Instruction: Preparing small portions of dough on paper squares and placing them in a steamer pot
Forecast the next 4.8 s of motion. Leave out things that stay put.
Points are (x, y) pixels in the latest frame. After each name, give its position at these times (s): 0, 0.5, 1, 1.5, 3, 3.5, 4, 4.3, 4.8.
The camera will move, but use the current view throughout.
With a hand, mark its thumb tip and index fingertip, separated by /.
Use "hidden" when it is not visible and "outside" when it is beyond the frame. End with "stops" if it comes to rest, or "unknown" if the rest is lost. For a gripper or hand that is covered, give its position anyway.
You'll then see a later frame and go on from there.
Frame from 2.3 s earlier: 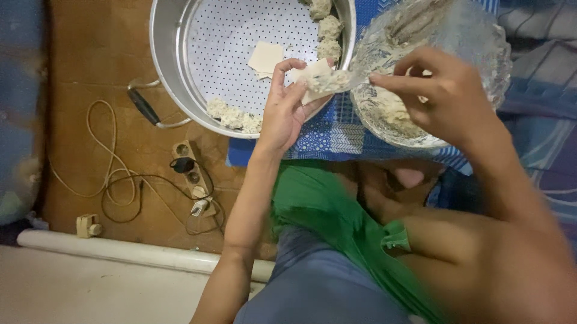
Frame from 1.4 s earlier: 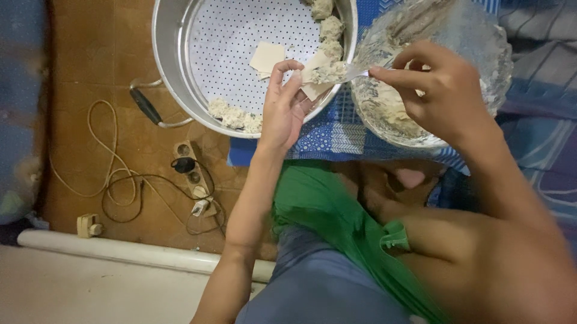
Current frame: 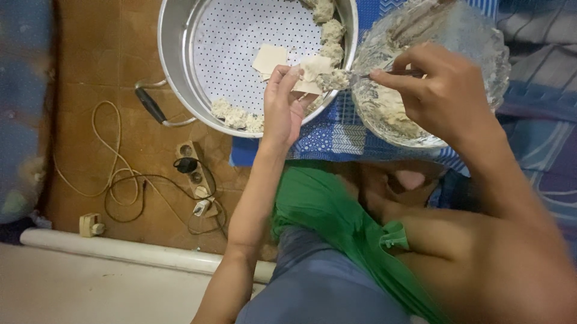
small cream paper square: (310, 75) (309, 76) (307, 72) (306, 71) (302, 89) (311, 102) (319, 103) stops
metal fork: (368, 76) (377, 69) (348, 84) (352, 81) (392, 65) (434, 81) (421, 83) (412, 78) (420, 85)
left hand: (298, 72)/(296, 78) (300, 74)/(290, 58) (295, 72)/(289, 63) (293, 72)/(284, 69) (295, 82)/(301, 65) (302, 88)/(316, 79) (313, 96)/(322, 75) stops
right hand: (399, 67)/(368, 80) (407, 67)/(378, 73) (383, 85)/(347, 85) (386, 84)/(351, 85) (418, 77)/(397, 66) (458, 72)/(459, 96) (444, 79)/(435, 93) (438, 82)/(430, 90) (427, 78)/(439, 85)

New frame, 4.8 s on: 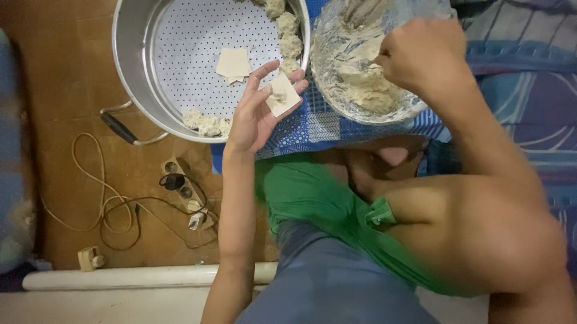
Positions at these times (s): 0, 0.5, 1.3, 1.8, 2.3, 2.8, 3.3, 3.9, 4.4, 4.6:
small cream paper square: (282, 95) (282, 94) (278, 92) (279, 94) (277, 96) (275, 95) (276, 83) (269, 75) (273, 55) (270, 50)
metal fork: (379, 61) (372, 70) (334, 59) (318, 69) (318, 76) (323, 72) (331, 55) (331, 56) (329, 40) (330, 37)
left hand: (273, 88)/(278, 66) (273, 88)/(279, 65) (266, 83)/(273, 63) (263, 82)/(272, 61) (278, 87)/(281, 67) (279, 86)/(281, 69) (276, 83)/(274, 65) (267, 74)/(255, 50) (269, 57)/(253, 29) (265, 52)/(250, 28)
right hand: (384, 53)/(397, 57) (393, 68)/(393, 76) (356, 63)/(344, 54) (336, 73)/(319, 67) (339, 75)/(318, 72) (340, 71)/(322, 70) (345, 60)/(334, 54) (346, 59)/(333, 55) (345, 47)/(333, 40) (347, 48)/(335, 40)

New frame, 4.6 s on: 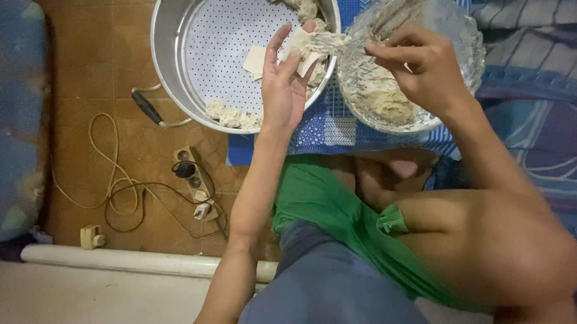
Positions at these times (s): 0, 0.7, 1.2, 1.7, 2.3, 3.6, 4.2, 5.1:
small cream paper square: (303, 52) (300, 49) (303, 49) (305, 51) (304, 47) (303, 48) (301, 74) (306, 84)
metal fork: (362, 46) (369, 45) (348, 60) (350, 60) (366, 47) (368, 48) (420, 61) (393, 77)
left hand: (298, 53)/(287, 29) (300, 51)/(283, 22) (296, 51)/(272, 14) (293, 52)/(281, 15) (293, 51)/(275, 14) (297, 56)/(285, 35) (292, 76)/(296, 54) (297, 85)/(305, 63)
right hand: (376, 58)/(367, 49) (380, 54)/(371, 45) (365, 67)/(350, 59) (371, 66)/(352, 60) (383, 51)/(370, 47) (383, 56)/(372, 50) (420, 54)/(424, 51) (411, 77)/(412, 83)

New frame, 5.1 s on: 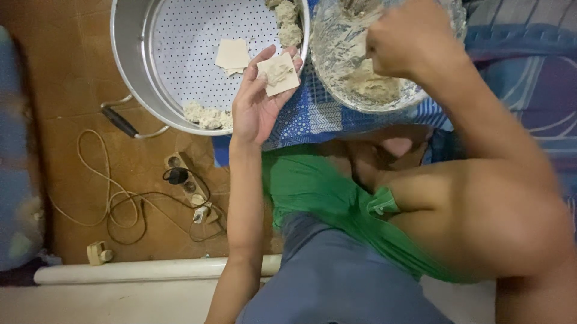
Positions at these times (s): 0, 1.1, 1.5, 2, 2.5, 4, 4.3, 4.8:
metal fork: (371, 52) (372, 58) (388, 70) (371, 68) (384, 44) (389, 65) (378, 64) (379, 41)
right hand: (390, 50)/(391, 56) (374, 57)/(375, 55) (395, 68)/(399, 71) (372, 67)/(376, 68) (382, 42)/(389, 43) (402, 62)/(409, 69) (384, 62)/(397, 65) (378, 38)/(384, 38)

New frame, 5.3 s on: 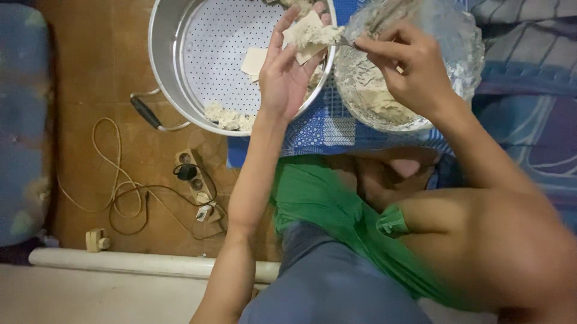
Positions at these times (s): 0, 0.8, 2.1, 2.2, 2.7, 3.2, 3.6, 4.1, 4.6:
small cream paper square: (305, 36) (290, 88) (291, 64) (292, 64) (293, 67) (297, 67) (301, 68) stops
metal fork: (353, 42) (340, 88) (350, 58) (345, 55) (354, 48) (360, 45) (354, 55) (356, 63) (355, 61)
left hand: (298, 44)/(292, 13) (301, 93)/(289, 74) (298, 74)/(278, 45) (299, 73)/(279, 45) (298, 75)/(284, 56) (299, 76)/(291, 56) (303, 78)/(293, 51) (303, 78)/(295, 50) (290, 76)/(292, 60)
right hand: (368, 52)/(356, 41) (362, 88)/(341, 87) (367, 62)/(356, 57) (363, 60)/(351, 56) (368, 53)/(357, 47) (374, 48)/(363, 45) (371, 56)/(358, 53) (372, 64)/(359, 61) (375, 65)/(358, 60)

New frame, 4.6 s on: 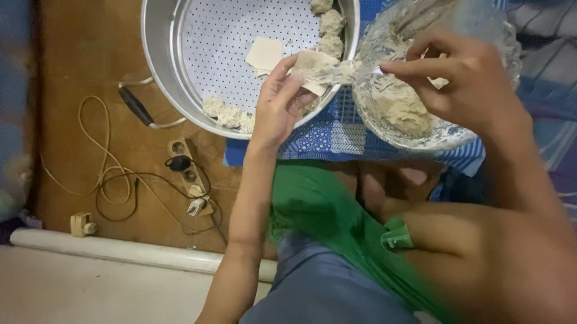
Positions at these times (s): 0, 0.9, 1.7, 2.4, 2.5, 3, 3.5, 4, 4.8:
small cream paper square: (314, 72) (304, 66) (293, 60) (288, 70) (291, 72) (293, 68) (291, 68) (288, 70) (290, 75)
metal fork: (377, 68) (370, 69) (383, 53) (367, 66) (360, 70) (358, 73) (350, 80) (365, 68) (371, 63)
left hand: (302, 77)/(305, 58) (295, 83)/(290, 45) (280, 64)/(269, 36) (275, 79)/(270, 46) (279, 81)/(272, 45) (280, 76)/(266, 39) (274, 76)/(263, 39) (271, 79)/(276, 45) (272, 71)/(284, 47)
right hand: (399, 75)/(382, 68) (396, 73)/(376, 69) (402, 61)/(388, 57) (385, 74)/(370, 68) (380, 77)/(365, 70) (380, 78)/(362, 73) (374, 84)/(353, 79) (386, 73)/(370, 68) (389, 71)/(375, 66)

